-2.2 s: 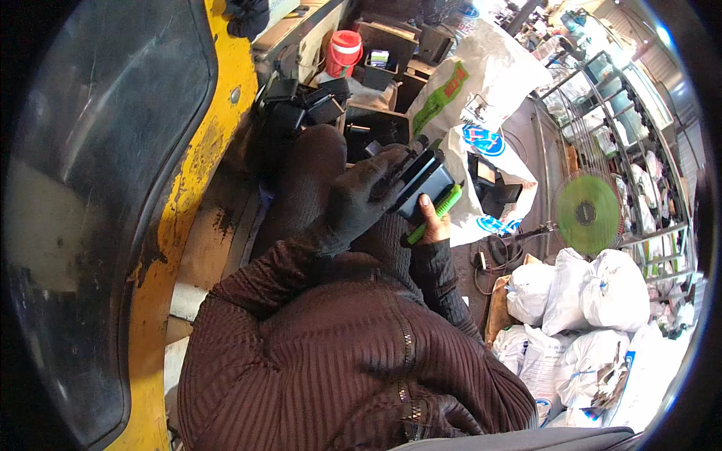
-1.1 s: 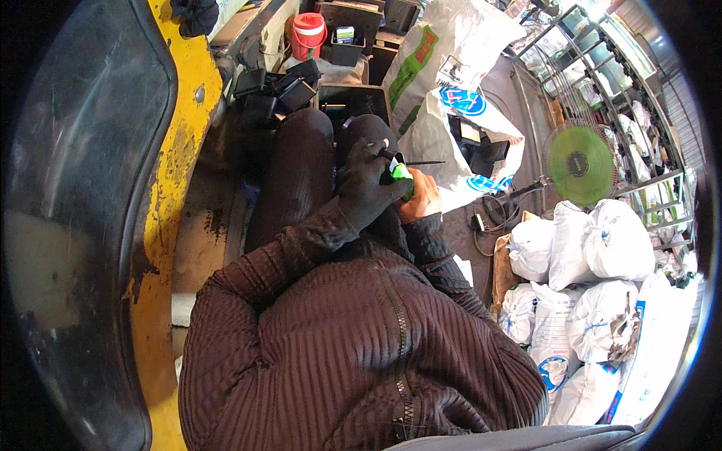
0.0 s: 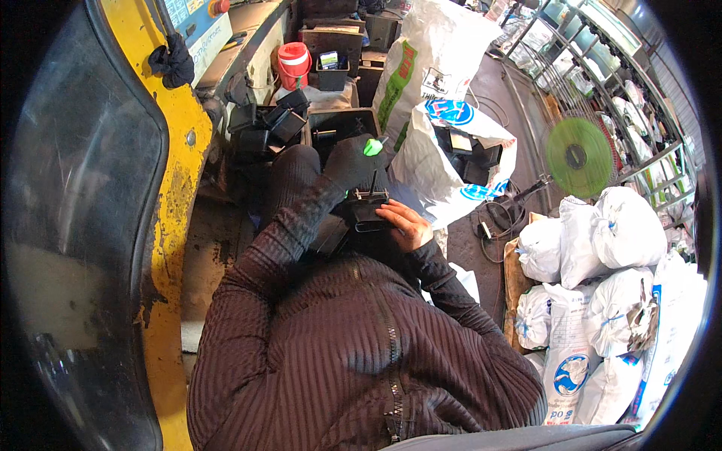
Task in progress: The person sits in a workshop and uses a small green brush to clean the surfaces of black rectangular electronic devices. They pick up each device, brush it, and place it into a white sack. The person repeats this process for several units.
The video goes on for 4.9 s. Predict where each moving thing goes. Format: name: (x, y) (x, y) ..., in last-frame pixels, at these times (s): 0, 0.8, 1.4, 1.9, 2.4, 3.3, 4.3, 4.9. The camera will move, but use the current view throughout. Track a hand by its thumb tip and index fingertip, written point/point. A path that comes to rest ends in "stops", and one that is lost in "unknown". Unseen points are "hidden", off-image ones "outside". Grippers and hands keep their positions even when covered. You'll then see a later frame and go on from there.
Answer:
green utility knife: (371, 149) outside (381, 187) (334, 215) (305, 265) (328, 274) (295, 213) (318, 230)
black rectangular plastic case: (370, 214) (373, 225) (399, 214) (392, 212) (377, 250) (373, 248) (357, 263) (374, 245)
left hand: (384, 156)/(373, 154) outside (388, 200)/(389, 187) (351, 216)/(349, 197) (318, 276)/(318, 249) (337, 288)/(341, 261) (311, 235)/(309, 211) (331, 247)/(320, 222)
right hand: (397, 230)/(381, 209) (395, 238)/(387, 224) (415, 226)/(406, 207) (404, 211)/(387, 178) (403, 219)/(366, 219) (389, 219)/(365, 226) (372, 240)/(349, 249) (395, 215)/(366, 222)

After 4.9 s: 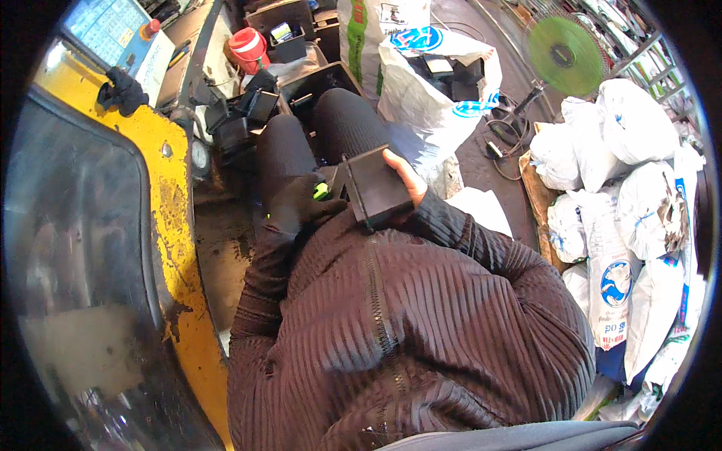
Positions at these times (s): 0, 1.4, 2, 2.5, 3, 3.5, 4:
green utility knife: (320, 192) (303, 179) (282, 172) (278, 170) (322, 164) (337, 169) hidden
black rectangular plastic case: (378, 187) (341, 157) (345, 137) (341, 147) (347, 136) (331, 140) (342, 153)
left hand: (338, 204)/(321, 183) (321, 191)/(319, 147) (301, 164)/(306, 158) (305, 163)/(301, 160) (332, 170)/(316, 150) (351, 174)/(335, 164) (284, 142)/(279, 138)
right hand: (388, 150)/(363, 167) (360, 142)/(333, 137) (364, 148)/(356, 110) (358, 162)/(346, 124) (356, 160)/(352, 116) (346, 166)/(340, 126) (356, 169)/(354, 129)

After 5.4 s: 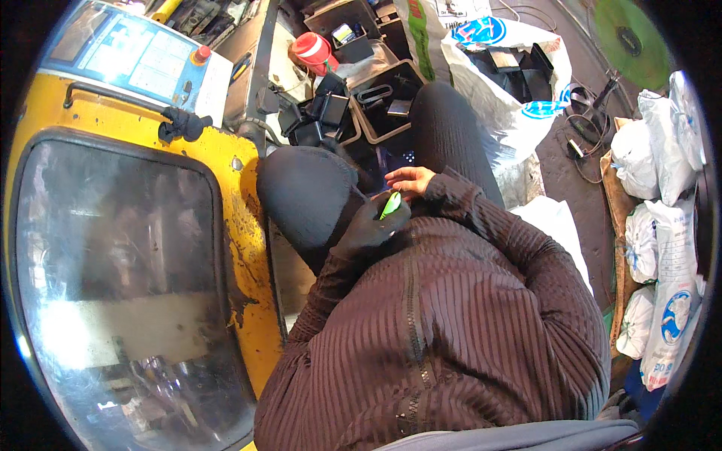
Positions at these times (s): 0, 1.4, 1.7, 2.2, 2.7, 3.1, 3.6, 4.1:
green utility knife: (390, 205) (405, 212) (406, 213) (430, 216) (439, 217) (443, 216) (433, 206) (428, 194)
left hand: (406, 212)/(407, 207) (418, 223)/(416, 214) (418, 225)/(416, 214) (444, 232)/(439, 215) (454, 236)/(450, 218) (455, 233)/(453, 216) (445, 225)/(447, 206) (438, 207)/(431, 197)
right hand: (393, 187)/(386, 179) (399, 183)/(392, 175) (398, 185)/(390, 178) (404, 188)/(395, 179) (414, 186)/(397, 170) (415, 182)/(398, 170) (420, 194)/(402, 180) (432, 190)/(419, 180)

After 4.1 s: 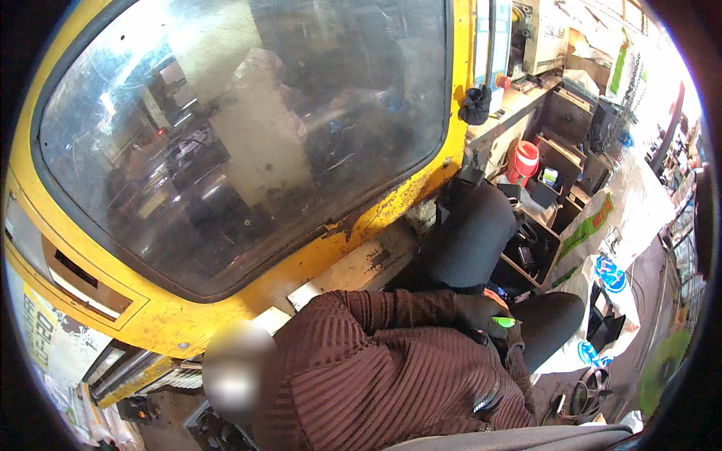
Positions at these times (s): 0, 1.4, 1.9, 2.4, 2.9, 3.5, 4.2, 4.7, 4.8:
green utility knife: (503, 321) (486, 60) (456, 95) (333, 145) (355, 166) (556, 238) (545, 248) stops
yellow sliding machine door with window: (243, 147) (307, 115) (299, 118) (231, 163) (287, 253) stops
left hand: (500, 334)/(501, 325) (496, 42)/(500, 47) (468, 74)/(466, 76) (323, 106)/(316, 93) (350, 128)/(347, 117) (580, 240)/(575, 247) (569, 256)/(566, 257) stops
right hand: (491, 322)/(493, 307) (477, 292)/(473, 286) (474, 292)/(471, 285) (473, 289)/(470, 280) (472, 287)/(468, 280) (476, 295)/(474, 285) stops

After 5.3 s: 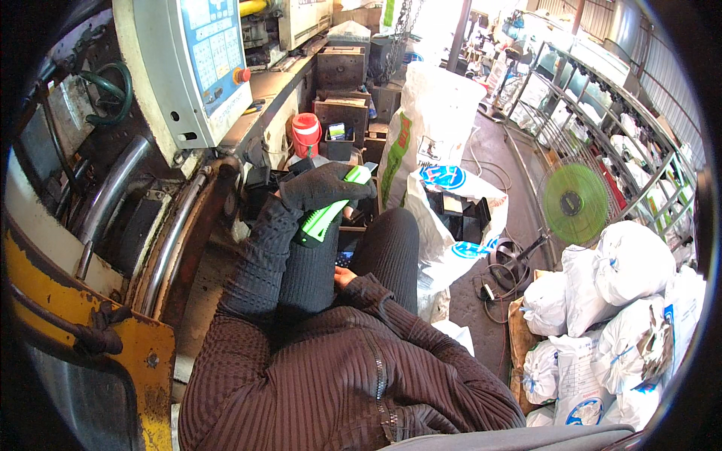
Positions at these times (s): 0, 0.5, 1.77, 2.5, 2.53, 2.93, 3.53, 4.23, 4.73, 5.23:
left hand: (370, 191)/(360, 198) (367, 195)/(365, 197) (368, 191)/(356, 196) (363, 196)/(356, 199) (366, 196)/(359, 198) (361, 190)/(356, 194) (360, 191)/(363, 193) (355, 194)/(364, 194) (361, 191)/(363, 191) (346, 199)/(363, 193)

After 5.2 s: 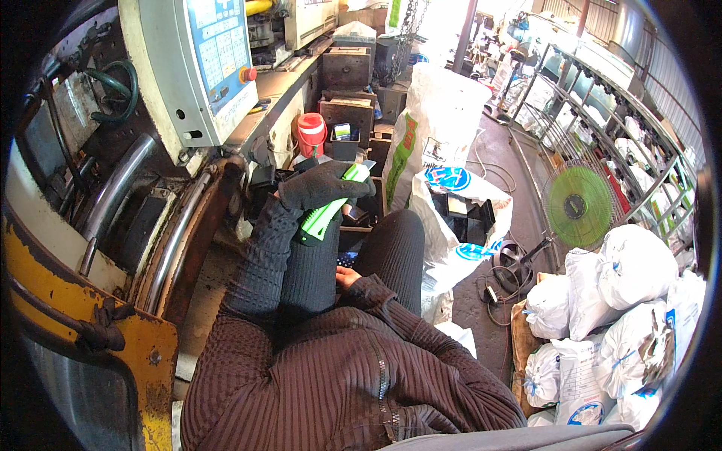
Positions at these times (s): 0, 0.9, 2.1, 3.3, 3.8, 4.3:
left hand: (358, 198)/(375, 193) (370, 190)/(373, 191) stops

